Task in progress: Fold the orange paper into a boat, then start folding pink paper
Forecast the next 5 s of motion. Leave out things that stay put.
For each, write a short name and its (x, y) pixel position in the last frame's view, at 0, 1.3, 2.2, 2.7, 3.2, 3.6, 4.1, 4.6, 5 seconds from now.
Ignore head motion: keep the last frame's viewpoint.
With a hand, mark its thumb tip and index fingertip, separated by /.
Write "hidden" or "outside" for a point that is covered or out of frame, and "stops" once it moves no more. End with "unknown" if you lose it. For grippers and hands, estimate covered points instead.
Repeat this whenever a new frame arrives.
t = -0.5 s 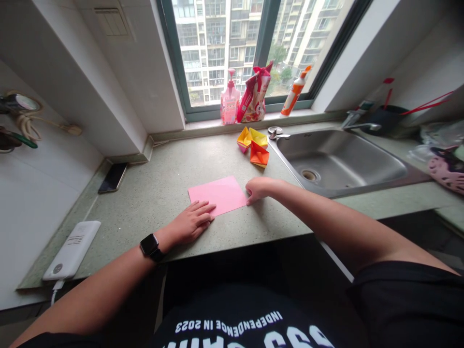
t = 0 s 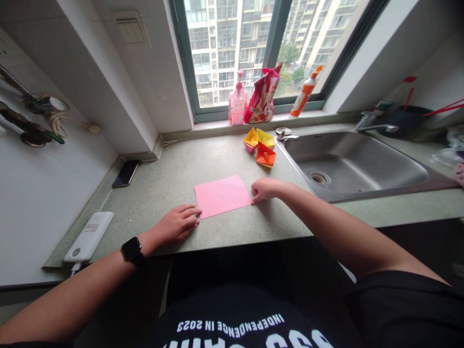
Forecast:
pink paper sheet: (223, 196) (207, 171) (210, 157) (212, 185) (212, 182) (211, 185) stops
left hand: (196, 225)/(200, 226) (194, 186)/(180, 159) (194, 168)/(194, 167) (200, 196)/(206, 195) (199, 192)/(195, 203) (200, 195)/(197, 192) (200, 196)/(201, 199) (222, 214)/(228, 202) (225, 219)/(227, 201)
right hand: (251, 207)/(257, 200) (226, 172)/(225, 175) (227, 164)/(226, 162) (231, 192)/(222, 192) (230, 188)/(232, 195) (230, 189)/(237, 194) (231, 191)/(236, 195) (231, 194)/(237, 197) (230, 193)/(233, 193)

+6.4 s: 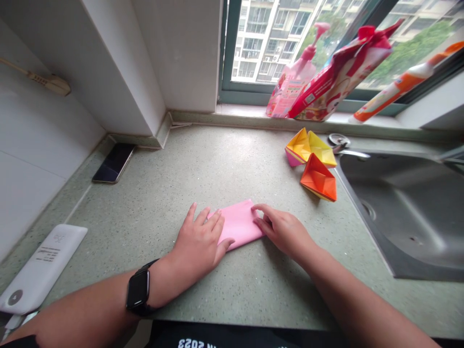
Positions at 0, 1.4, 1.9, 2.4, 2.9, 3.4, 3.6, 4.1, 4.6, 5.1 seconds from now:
left hand: (232, 240)/(225, 220) (234, 243)/(227, 219) (234, 243)/(227, 218) (238, 245)/(237, 222) (245, 261)/(252, 233) (246, 261)/(252, 233) unknown
right hand: (255, 219)/(252, 214) (254, 212)/(249, 211) (254, 212)/(248, 209) (252, 211)/(247, 207) (252, 211)/(246, 205) (251, 215)/(246, 208) (251, 214)/(246, 208) (251, 215)/(246, 208) (249, 221)/(243, 215) (251, 216)/(246, 207)

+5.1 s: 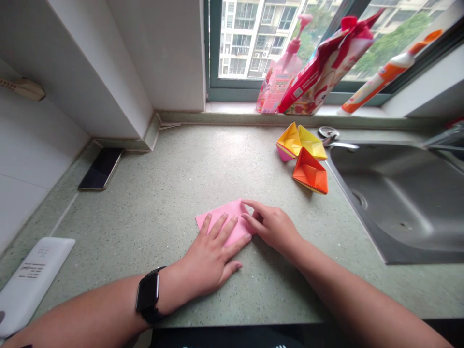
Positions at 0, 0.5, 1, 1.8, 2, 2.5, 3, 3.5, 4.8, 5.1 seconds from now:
pink paper sheet: (225, 220) (232, 229) (232, 228) (231, 228) (231, 228) (232, 228) (231, 228) (230, 227) (229, 232) (229, 225)
left hand: (242, 267)/(251, 236) (243, 277)/(254, 247) (242, 277)/(253, 248) (244, 278)/(253, 248) (243, 278)/(252, 249) (243, 278)/(252, 248) (243, 276)/(252, 247) (251, 280)/(256, 242) (217, 272)/(219, 254) (244, 269)/(249, 248)
right hand: (245, 215)/(240, 206) (250, 215)/(253, 210) (249, 215)/(251, 209) (248, 216)/(250, 210) (248, 216)/(249, 210) (248, 215)/(249, 211) (248, 215)/(249, 211) (252, 224)/(248, 218) (253, 239)/(245, 213) (253, 239)/(243, 211)

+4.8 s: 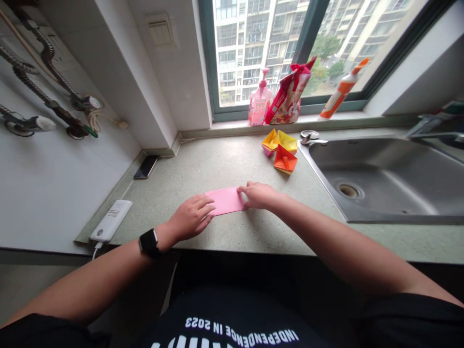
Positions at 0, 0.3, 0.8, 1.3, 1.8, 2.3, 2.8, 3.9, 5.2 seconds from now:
pink paper sheet: (224, 201) (225, 198) (225, 198) (225, 198) (225, 201) (225, 201) (232, 200) (226, 196) (229, 181)
left hand: (213, 216)/(216, 211) (232, 222)/(239, 212) (242, 226)/(244, 210) (242, 226)/(245, 212) (225, 222)/(230, 216) (198, 213)/(198, 217) (227, 214)/(230, 187) (228, 206)/(225, 172) (227, 196)/(234, 190)
right hand: (243, 209)/(239, 194) (244, 209)/(238, 192) (244, 202)/(238, 192) (243, 206)/(237, 192) (243, 209)/(238, 193) (244, 201)/(238, 190) (241, 188)/(238, 189) (236, 190)/(234, 190) (240, 199)/(236, 198)

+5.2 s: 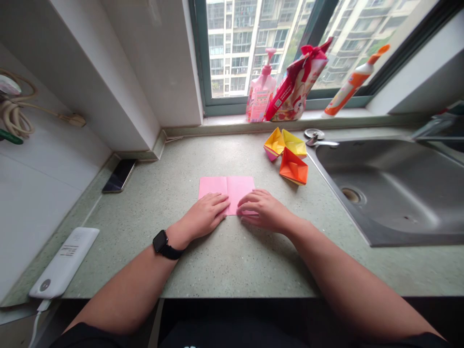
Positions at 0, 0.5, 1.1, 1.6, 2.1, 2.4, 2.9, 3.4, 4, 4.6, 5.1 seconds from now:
left hand: (225, 214)/(233, 205) (224, 196)/(229, 189) (222, 212)/(233, 205) (236, 216)/(234, 205) (237, 218)/(234, 209) (235, 211)/(232, 214) (231, 217)/(233, 210) (219, 236)/(226, 230) (220, 241)/(228, 228) stops
right hand: (242, 217)/(237, 216) (239, 218)/(234, 217) (240, 219)/(233, 217) (243, 215)/(235, 203) (256, 186)/(254, 186) (262, 183)/(258, 182) (250, 209)/(244, 213) (247, 211)/(244, 210) (239, 206)/(231, 195) (235, 200)/(227, 193) (234, 201)/(227, 193)

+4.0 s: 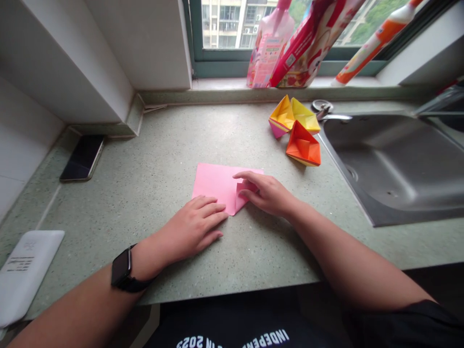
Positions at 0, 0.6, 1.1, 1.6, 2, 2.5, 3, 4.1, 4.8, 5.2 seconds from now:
left hand: (222, 233)/(231, 218) (223, 231)/(229, 220) (224, 232)/(232, 217) (224, 233)/(230, 217) (224, 231)/(229, 218) (221, 222)/(228, 214) (227, 226)/(236, 207) stops
right hand: (242, 192)/(233, 180) (237, 186)/(228, 178) (236, 186)/(227, 177) (235, 185)/(227, 176) (234, 184)/(227, 176) (233, 184)/(227, 176) (234, 185)/(227, 175) (234, 185)/(235, 182) (243, 208)/(234, 205) (243, 208)/(233, 206)

